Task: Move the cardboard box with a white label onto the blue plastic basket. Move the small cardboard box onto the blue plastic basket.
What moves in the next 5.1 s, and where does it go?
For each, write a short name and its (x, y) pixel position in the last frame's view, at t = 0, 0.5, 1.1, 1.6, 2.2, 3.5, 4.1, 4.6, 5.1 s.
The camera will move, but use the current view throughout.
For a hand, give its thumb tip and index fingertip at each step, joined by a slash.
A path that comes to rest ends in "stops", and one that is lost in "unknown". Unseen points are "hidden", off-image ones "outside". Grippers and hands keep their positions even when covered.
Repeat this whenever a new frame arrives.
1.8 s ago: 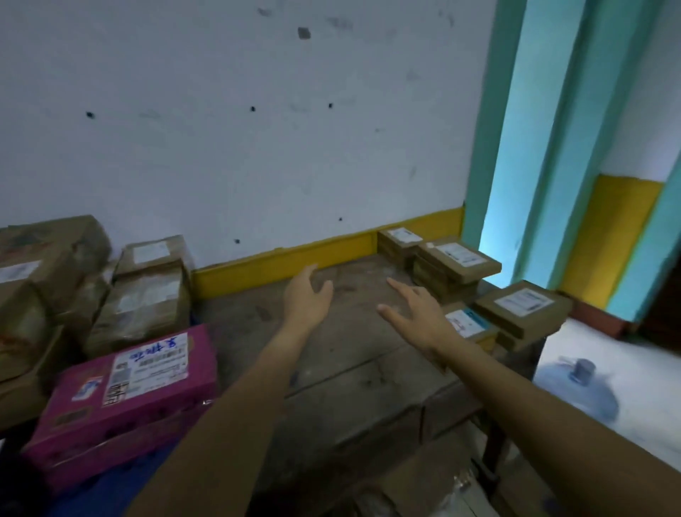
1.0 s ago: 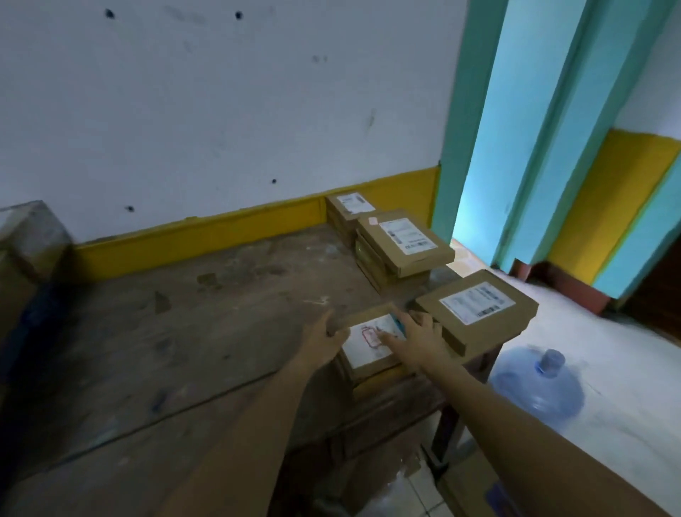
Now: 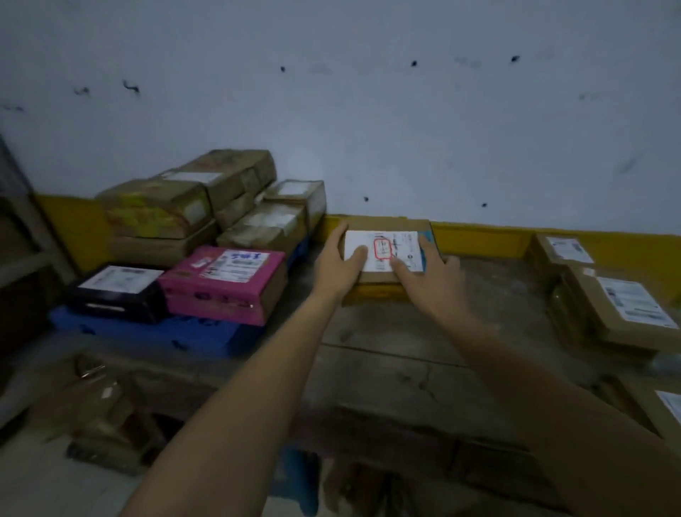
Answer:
cardboard box with yellow tape and red-stamped label: (385, 256) (100, 231) (38, 237) (66, 256) (88, 253) hidden hidden hidden hidden
left hand: (363, 245)/(344, 222) (128, 219)/(115, 193) (59, 227)/(56, 210) (89, 245)/(93, 232) (104, 243)/(110, 235) (422, 193)/(409, 174) (533, 213)/(526, 202) (545, 241)/(532, 231) (554, 244)/(545, 235)
right hand: (394, 253)/(426, 230) (151, 228)/(201, 201) (74, 234)/(124, 214) (91, 256)/(136, 239) (103, 251)/(145, 237) (457, 239)/(486, 221) (594, 235)/(617, 219) (583, 250)/(584, 240) (568, 255)/(576, 243)

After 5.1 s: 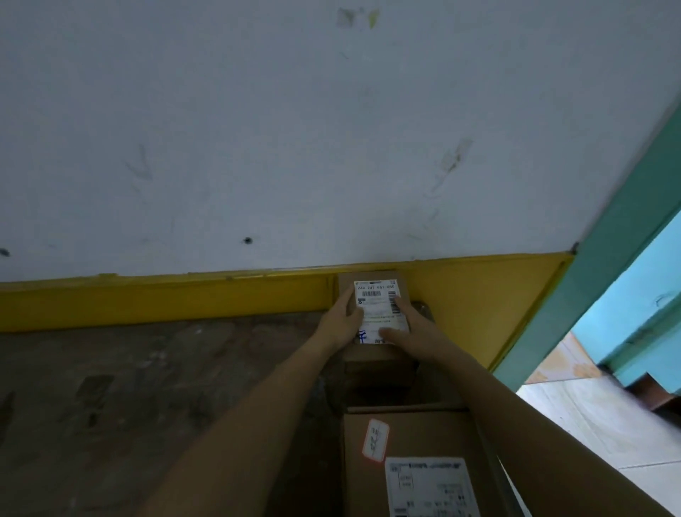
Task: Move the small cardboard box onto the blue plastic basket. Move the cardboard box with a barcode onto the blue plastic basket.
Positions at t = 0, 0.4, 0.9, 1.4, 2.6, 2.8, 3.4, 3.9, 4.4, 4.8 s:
small cardboard box with white label: (376, 320) (350, 287) (8, 379) outside outside outside outside outside stops
left hand: (362, 304)/(353, 280) (323, 274)/(316, 245) outside outside outside outside outside outside outside outside/(198, 421)
right hand: (379, 326)/(395, 292) (348, 302)/(367, 252) outside outside outside outside outside outside unknown

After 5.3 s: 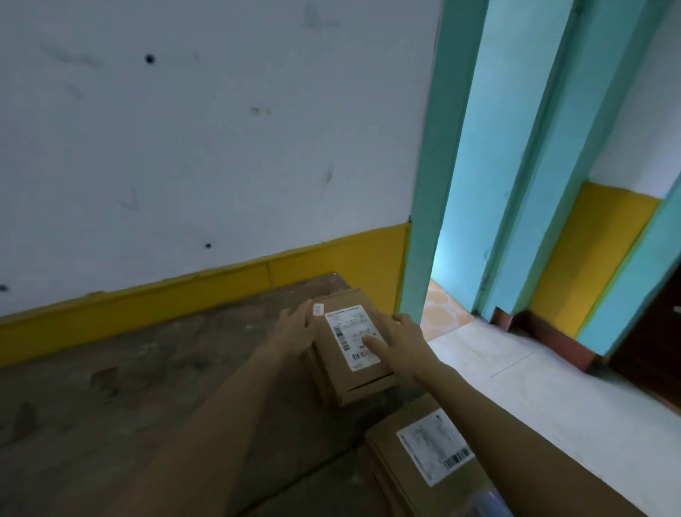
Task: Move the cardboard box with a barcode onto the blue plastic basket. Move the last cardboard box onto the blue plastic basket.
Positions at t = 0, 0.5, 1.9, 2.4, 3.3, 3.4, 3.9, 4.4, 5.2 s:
flat cardboard box with white label and small red sticker: (352, 343) (351, 343) (75, 409) outside outside outside outside outside outside
left hand: (323, 317)/(311, 304) (330, 311)/(309, 294) (40, 361)/(19, 326) outside outside outside outside outside (112, 367)/(107, 335)
right hand: (361, 332)/(369, 303) (356, 339)/(357, 311) (71, 410)/(122, 335) outside outside outside outside outside (162, 427)/(193, 371)

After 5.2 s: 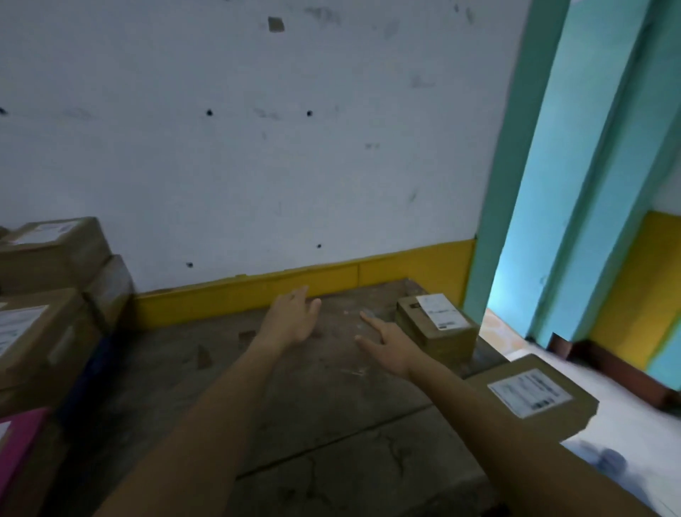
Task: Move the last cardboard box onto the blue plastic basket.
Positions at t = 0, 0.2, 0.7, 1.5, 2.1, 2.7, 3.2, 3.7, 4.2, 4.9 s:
clear-taped cardboard box with barcode label: (436, 326) (436, 326) (426, 330) (399, 316) (247, 304) (56, 295) outside (21, 291) (25, 286) (13, 288)
left hand: (317, 299)/(302, 285) (355, 295)/(341, 282) (411, 298)/(398, 288) (411, 297)/(396, 286) (234, 291)/(215, 274) outside outside outside outside outside
right hand: (353, 334)/(359, 309) (393, 329)/(398, 309) (450, 314)/(450, 299) (435, 305)/(434, 289) (270, 303)/(276, 270) (15, 282)/(62, 246) outside outside/(7, 248) outside/(11, 251) outside/(26, 248)

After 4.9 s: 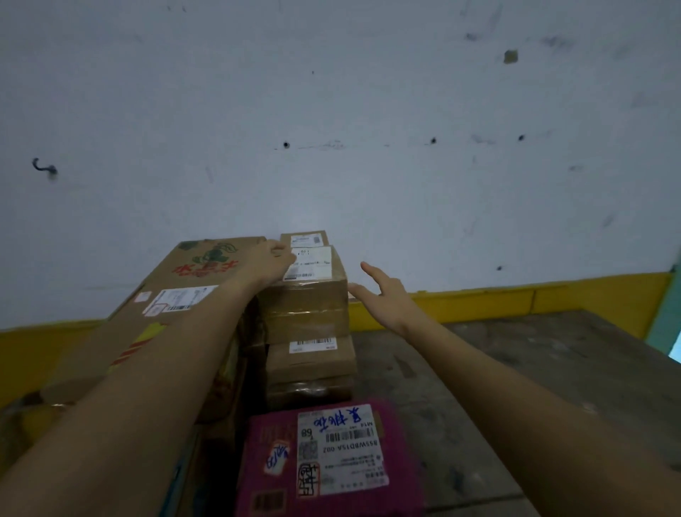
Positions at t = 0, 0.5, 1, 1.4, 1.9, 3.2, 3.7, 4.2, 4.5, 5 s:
flat cardboard mailer box with shipping label: outside outside outside outside outside outside outside outside outside (445, 439)
left hand: (291, 253)/(287, 247) (355, 264)/(339, 254) (442, 332)/(418, 318) (494, 361)/(458, 334) outside/(620, 374) outside outside outside/(653, 452) outside (419, 436)/(342, 407)
right hand: (348, 278)/(361, 257) (470, 329)/(462, 291) (587, 418)/(561, 349) (633, 453)/(594, 378) outside outside outside outside outside (486, 428)/(482, 385)

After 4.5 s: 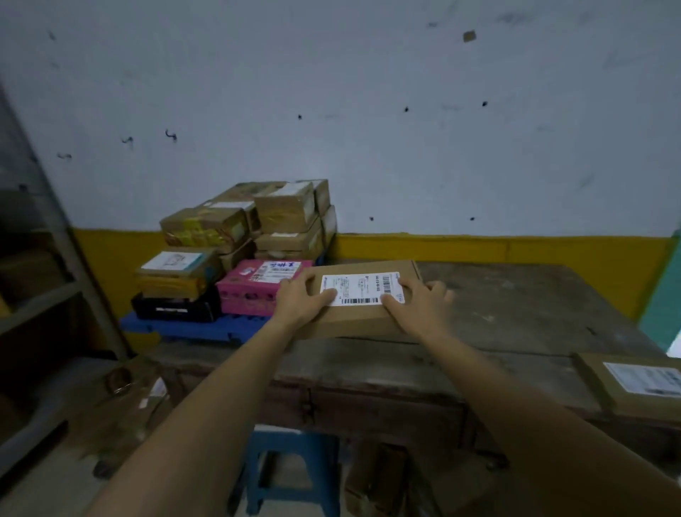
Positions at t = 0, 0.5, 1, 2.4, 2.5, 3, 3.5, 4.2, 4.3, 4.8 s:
flat cardboard mailer box with shipping label: (361, 295) (308, 260) (274, 264) (269, 266) stops
flat cardboard mailer box with shipping label: (636, 384) (636, 384) (636, 384) (636, 384) (636, 384) (636, 384) (646, 386) (625, 374) (615, 361) (468, 276)
left hand: (334, 289)/(318, 274) (293, 253)/(272, 245) (260, 255)/(258, 252) (377, 259)/(366, 245) (419, 270)/(405, 255) (543, 308)/(526, 290) (605, 358)/(587, 341) (611, 355)/(584, 339) (601, 343)/(575, 327) (451, 267)/(434, 257)
right hand: (382, 291)/(400, 272) (324, 254)/(342, 245) (285, 258)/(303, 253) (418, 297)/(431, 280) (460, 310)/(472, 290) (585, 342)/(598, 324) (667, 380)/(677, 366) (671, 374)/(677, 356) (660, 360)/(666, 342) (501, 274)/(504, 256)

